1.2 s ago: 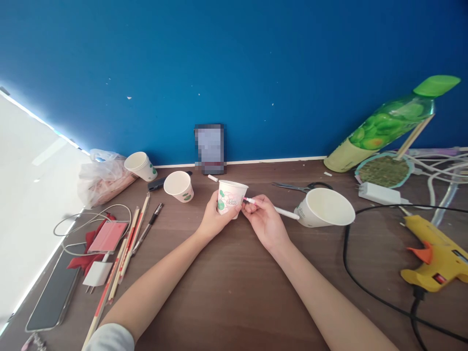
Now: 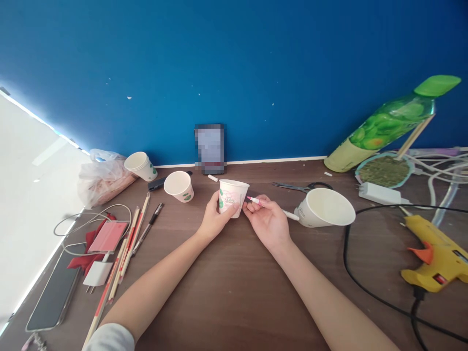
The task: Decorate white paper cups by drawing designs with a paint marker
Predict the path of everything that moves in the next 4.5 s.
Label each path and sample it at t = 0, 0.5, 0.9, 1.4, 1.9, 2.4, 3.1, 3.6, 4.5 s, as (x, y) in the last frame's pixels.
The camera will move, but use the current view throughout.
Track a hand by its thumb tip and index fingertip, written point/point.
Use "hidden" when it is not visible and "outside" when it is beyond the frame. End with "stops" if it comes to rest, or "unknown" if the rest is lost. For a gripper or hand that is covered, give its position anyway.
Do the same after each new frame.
left hand: (238, 203)/(232, 195) (239, 203)/(233, 195) (239, 203)/(233, 195) (239, 203)/(233, 195) (238, 203)/(230, 193) (237, 202)/(231, 197) (238, 203)/(232, 197) (238, 203)/(232, 197) (229, 197)/(228, 193)

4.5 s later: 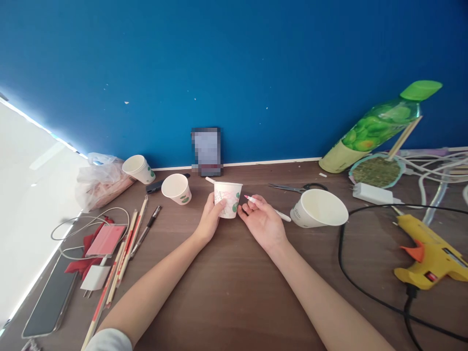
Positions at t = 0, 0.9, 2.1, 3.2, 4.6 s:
left hand: (226, 199)/(225, 195) (236, 204)/(228, 195) stops

